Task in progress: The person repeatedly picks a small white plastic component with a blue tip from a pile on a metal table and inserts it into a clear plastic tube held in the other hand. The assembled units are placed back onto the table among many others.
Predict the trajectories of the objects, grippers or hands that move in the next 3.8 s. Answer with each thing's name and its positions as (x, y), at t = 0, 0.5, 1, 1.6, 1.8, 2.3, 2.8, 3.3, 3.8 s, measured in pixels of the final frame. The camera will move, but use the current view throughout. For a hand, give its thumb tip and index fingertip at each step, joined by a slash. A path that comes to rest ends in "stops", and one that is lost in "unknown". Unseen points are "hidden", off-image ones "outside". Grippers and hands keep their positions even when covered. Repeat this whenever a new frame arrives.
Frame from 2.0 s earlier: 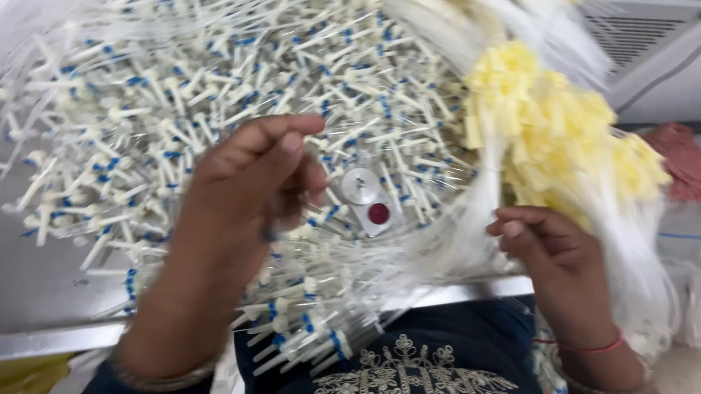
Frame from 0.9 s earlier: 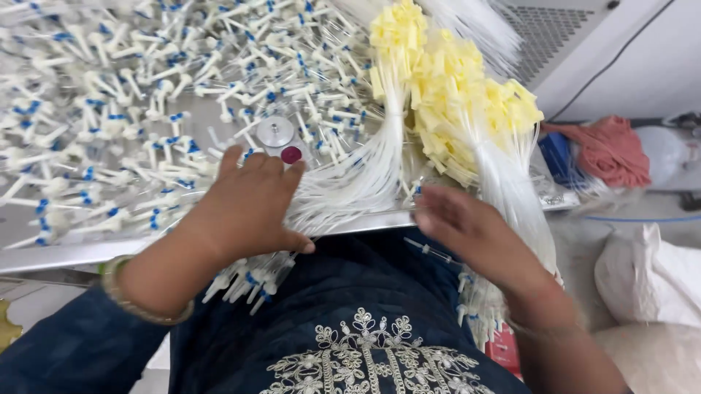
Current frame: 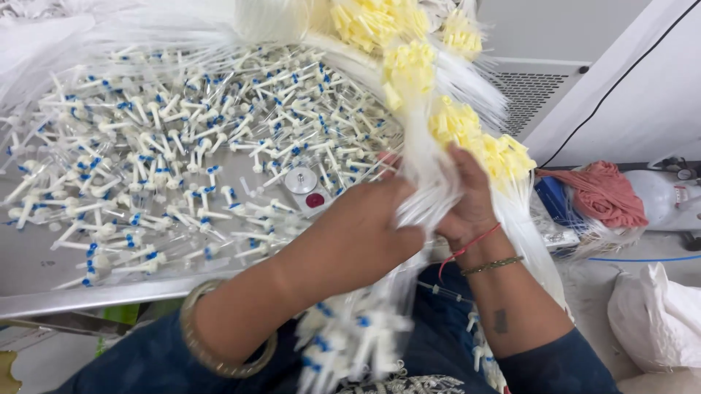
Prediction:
tube bundle with yellow ends and blue-tipped drip chambers: (425, 186) (404, 181) (364, 182) (356, 193) (372, 192) (479, 195) (525, 213) (643, 214) (537, 256)
thick bundle of assembled tubes with yellow ends: (517, 213) (517, 213) (517, 213) (517, 213) (517, 213) (517, 213) (517, 213) (517, 213) (588, 197)
left hand: (419, 234)/(413, 216) (350, 192)/(340, 161) (358, 204)/(365, 204) (374, 170)/(352, 199) (378, 175)/(374, 207) (471, 138)/(482, 177) (533, 196)/(510, 259) (469, 176)/(461, 215) (496, 173)/(547, 199)
right hand: (455, 142)/(403, 134) (448, 131)/(423, 127) (405, 113)/(363, 124) (417, 178)/(336, 203) (409, 191)/(344, 209) (499, 164)/(472, 172) (554, 241)/(515, 228) (669, 283)/(667, 275) (600, 271)/(585, 263)

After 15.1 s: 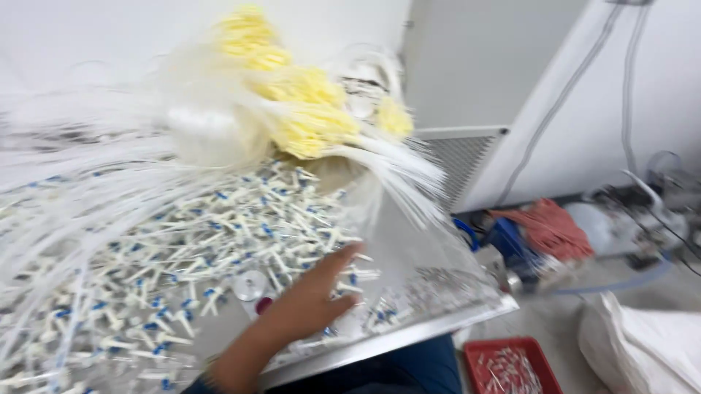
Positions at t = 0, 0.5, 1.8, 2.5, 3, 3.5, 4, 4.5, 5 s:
large bundle of long clear tubes with yellow ends: (208, 126) (208, 126) (175, 43) (192, 135) (192, 115) (174, 117) (140, 156) (157, 185) (151, 159)
left hand: (356, 303)/(357, 249) (217, 251)/(162, 187) (118, 39)/(141, 10) (182, 153)/(187, 112) (132, 144)/(213, 186) (21, 47)/(94, 27) outside (107, 169)/(49, 163) outside

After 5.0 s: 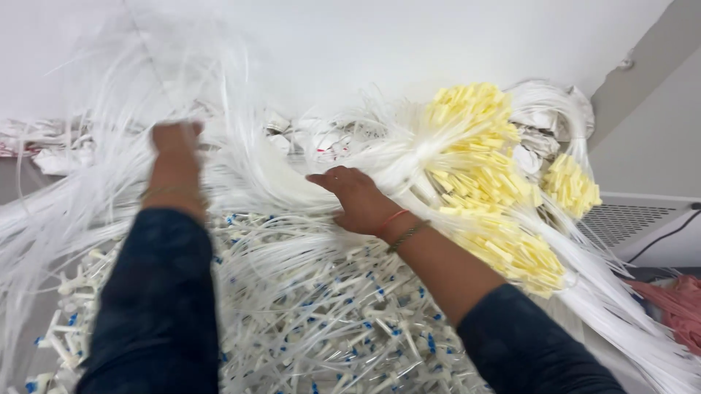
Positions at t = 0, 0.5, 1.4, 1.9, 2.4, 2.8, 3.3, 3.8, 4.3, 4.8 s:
large bundle of long clear tubes with yellow ends: (279, 181) (310, 193) (309, 202) (339, 226) (451, 364) stops
slim bundle of clear open tubes with yellow ends: hidden hidden (417, 102) outside (536, 349) outside (646, 377) outside outside outside
left hand: (141, 123)/(113, 124) (281, 108)/(259, 89) (398, 182)/(386, 153) (470, 281)/(522, 241) (589, 371)/(510, 278) (541, 370)/(453, 290) outside/(587, 320) outside outside/(583, 391) outside/(534, 372)
right hand: (341, 211)/(312, 179) (541, 302)/(560, 242) outside/(585, 187) outside outside/(561, 333) (675, 345)/(631, 285) outside/(606, 365) outside outside outside

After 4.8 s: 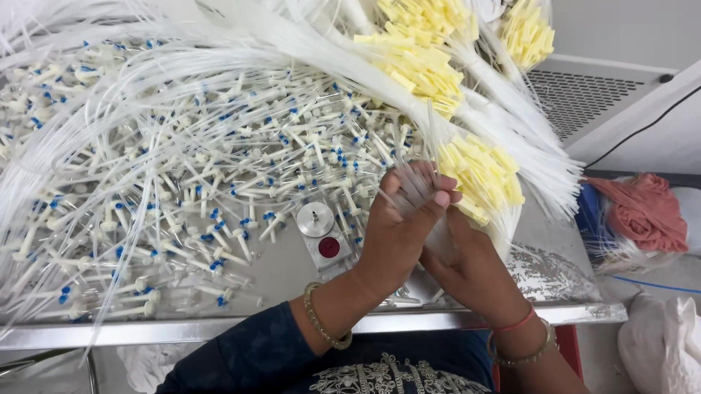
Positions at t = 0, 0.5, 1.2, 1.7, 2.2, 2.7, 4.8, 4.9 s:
slim bundle of clear open tubes with yellow ends: (438, 230) (441, 235) (457, 235) (521, 216) (519, 222) (499, 232) (466, 241) (465, 243)
handful of white blue-tipped components: hidden hidden hidden hidden hidden hidden (213, 122) (200, 138)
left hand: (439, 197)/(422, 162) (379, 161)/(380, 156) (356, 156)/(360, 160) (383, 175)/(379, 171) (368, 175)/(382, 168) (368, 178)/(377, 169) (219, 131)/(206, 113) (211, 151)/(205, 137)
right hand: (420, 251)/(434, 203) (418, 249)/(425, 221) (426, 257)/(437, 220) (481, 224)/(479, 220) (474, 222)/(479, 216) (468, 242)/(470, 231) (446, 260)/(442, 250) (442, 260)/(437, 248)

